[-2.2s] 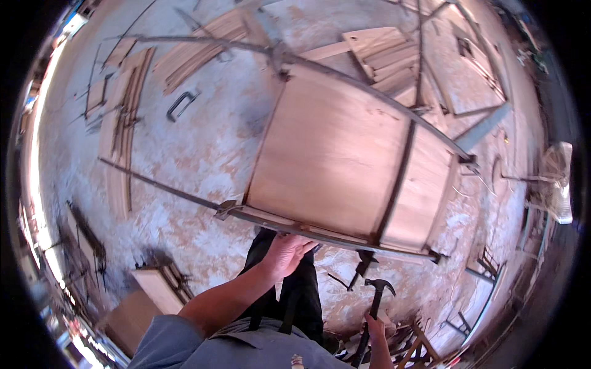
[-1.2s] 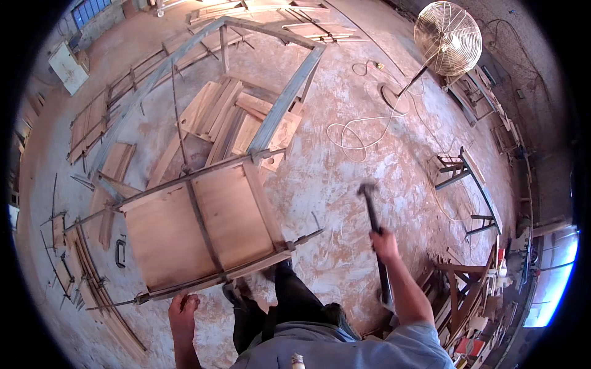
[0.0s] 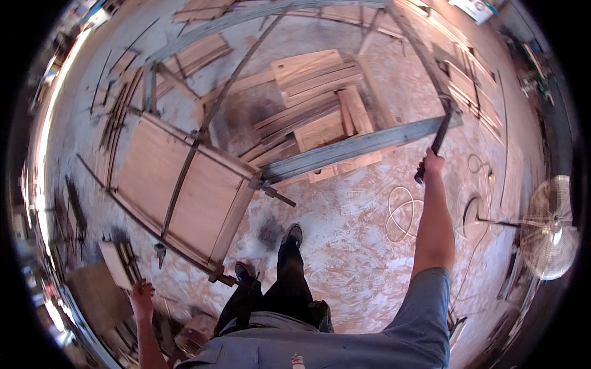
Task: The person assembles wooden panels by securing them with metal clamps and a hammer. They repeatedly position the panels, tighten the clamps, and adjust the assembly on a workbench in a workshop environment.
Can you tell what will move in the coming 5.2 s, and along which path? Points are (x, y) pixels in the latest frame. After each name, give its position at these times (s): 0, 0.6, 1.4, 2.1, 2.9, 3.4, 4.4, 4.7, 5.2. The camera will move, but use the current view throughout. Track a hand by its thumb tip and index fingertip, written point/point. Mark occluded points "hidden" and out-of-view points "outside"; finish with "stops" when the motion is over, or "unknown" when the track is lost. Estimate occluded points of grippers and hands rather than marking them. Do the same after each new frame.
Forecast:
claw hammer with black handle: (440, 135) (443, 140) (426, 132) stops
wooden panel with clamps attached: (180, 192) (180, 192) (180, 192) (180, 192) (190, 177) (192, 175) (138, 198) (97, 234) (83, 249)
long metal bar clamp: (148, 231) (148, 231) (148, 231) (148, 231) (155, 194) (172, 187) (191, 210) (174, 243) (181, 239)
left hand: (147, 285)/(146, 280) (166, 286)/(164, 280) (146, 245)/(152, 240) (131, 215)/(141, 215) (133, 196)/(144, 202) (137, 195)/(146, 199) (131, 235)/(132, 228) (112, 264)/(113, 258) (116, 264)/(117, 258)
right hand: (427, 147)/(425, 156) (439, 146)/(450, 149) (326, 160)/(345, 149) (233, 124)/(256, 114) (256, 88)/(251, 98) (255, 89)/(252, 98) (152, 100)/(151, 113) (62, 148)/(65, 158) (37, 214)/(42, 219)

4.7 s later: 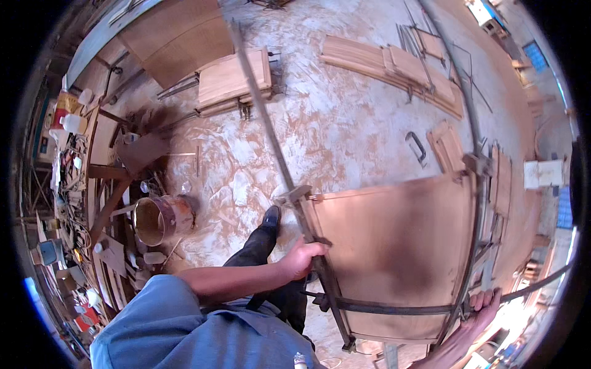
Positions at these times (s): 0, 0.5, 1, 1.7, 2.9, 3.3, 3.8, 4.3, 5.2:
wooden panel with clamps attached: (392, 263) (332, 136) (342, 64) (379, 31) (415, 180) (418, 304) (410, 312) (418, 306) (427, 318)
long metal bar clamp: (305, 226) (293, 199) (361, 145) stops
left hand: (324, 248)/(330, 238) (287, 176)/(296, 173) (264, 117)/(268, 121) (267, 97)/(266, 108) (352, 136)/(355, 144) (410, 256)/(410, 251) (404, 290)/(402, 284) (406, 293)/(402, 289) (375, 236)/(369, 226)
right hand: (502, 288)/(493, 295) (488, 77)/(474, 91) (414, 38)/(413, 49) outside (513, 222)/(501, 225) (451, 342)/(447, 341) (434, 341)/(432, 342) (445, 331)/(440, 332) outside

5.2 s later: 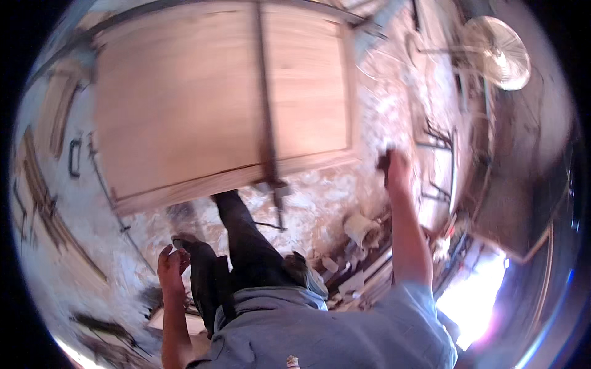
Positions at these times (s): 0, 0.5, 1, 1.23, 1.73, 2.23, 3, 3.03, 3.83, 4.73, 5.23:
long metal bar clamp: (111, 203) (111, 203) (115, 194) (114, 184) (104, 225) (78, 235) (236, 174) (236, 173) (165, 184) (208, 174) (238, 166)
left hand: (175, 252)/(171, 245) (150, 268)/(147, 268) (136, 228)/(129, 229) (139, 226)/(136, 227) (142, 271)/(145, 273) (115, 346)/(109, 342) (100, 252)/(92, 244) (99, 250)/(91, 243) (93, 212)/(87, 207) (86, 210)/(86, 199) (81, 218)/(82, 202)
right hand: (394, 150)/(385, 157) (318, 271)/(320, 272) (296, 258)/(298, 261) (298, 260)/(299, 262) (272, 263)/(276, 263) (149, 337)/(129, 341) (308, 176)/(310, 169) (305, 173)/(307, 166) (303, 166)/(307, 153) (383, 138)/(370, 142) (383, 138)/(373, 136)

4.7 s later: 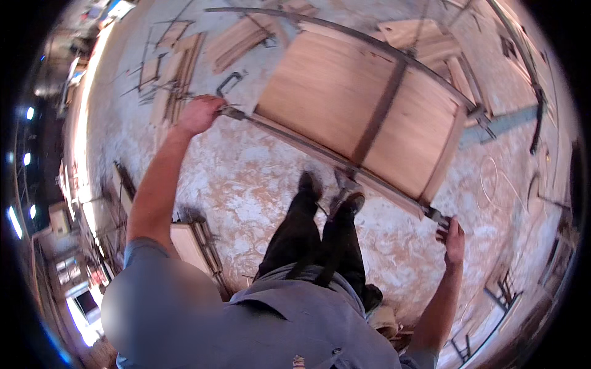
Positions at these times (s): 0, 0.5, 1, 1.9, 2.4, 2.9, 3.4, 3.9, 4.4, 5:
long metal bar clamp: (309, 148) (333, 159) (311, 153) (309, 145) (305, 146) (332, 158) (348, 164) (356, 171) (350, 169) (344, 166)
left hand: (217, 110)/(222, 105) (208, 113)/(216, 106) (201, 109)/(211, 100) (219, 110)/(228, 103) (220, 115)/(228, 110) (215, 115)/(227, 99) (396, 203)/(395, 195) stops
right hand: (455, 217)/(444, 218) (455, 218)/(449, 215) (473, 237)/(461, 236) (436, 214)/(438, 203) (435, 216)/(438, 208) (430, 215)/(432, 210) (426, 212)/(429, 207) (456, 234)/(465, 220) (443, 243)/(451, 231) (455, 221)/(454, 216)

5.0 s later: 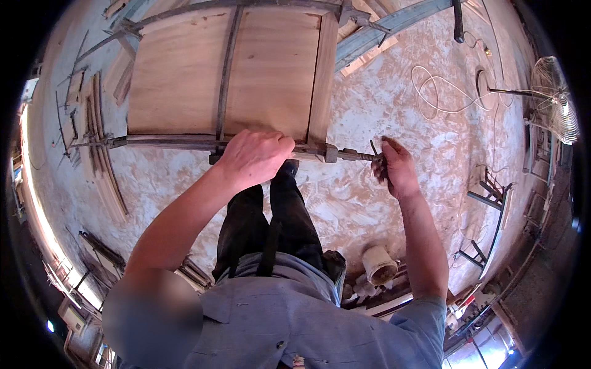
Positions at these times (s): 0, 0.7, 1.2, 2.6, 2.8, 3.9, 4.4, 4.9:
long metal bar clamp: (211, 144) (205, 139) (204, 136) (205, 130) (204, 130) (145, 160) (82, 198) (97, 224)
left hand: (281, 154)/(276, 150) (286, 155)/(278, 153) (285, 157)/(278, 154) (282, 158)/(281, 152) (282, 161)/(280, 154) (300, 151)/(294, 146) (217, 164)/(206, 155) (214, 267)/(221, 265)
right hand: (379, 147)/(377, 141) (378, 177)/(379, 160) (369, 133)/(365, 152) (371, 163)/(369, 176) (371, 162)/(369, 177) (389, 134)/(394, 126) (349, 90)/(364, 69) (199, 138)/(186, 114)

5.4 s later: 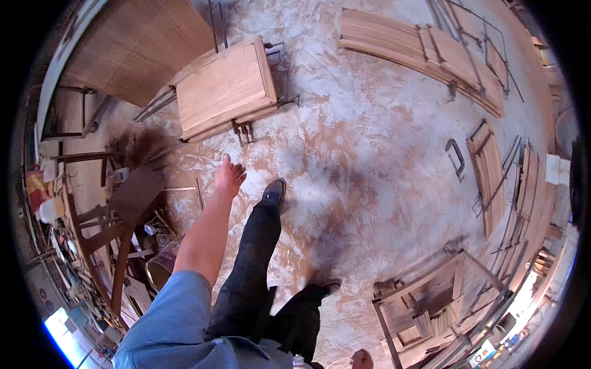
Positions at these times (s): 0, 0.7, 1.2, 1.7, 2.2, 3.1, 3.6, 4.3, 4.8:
framed wooden panel: (224, 89) (229, 76) (206, 67) (266, 183) outside outside outside outside outside
left hand: (227, 155)/(235, 164) (232, 109)/(240, 108) (195, 82)/(199, 81) (198, 178)/(215, 175) outside/(455, 366) outside outside outside outside
right hand: (356, 356)/(359, 351) outside (336, 354)/(335, 353) (340, 348)/(335, 343) outside outside outside outside outside

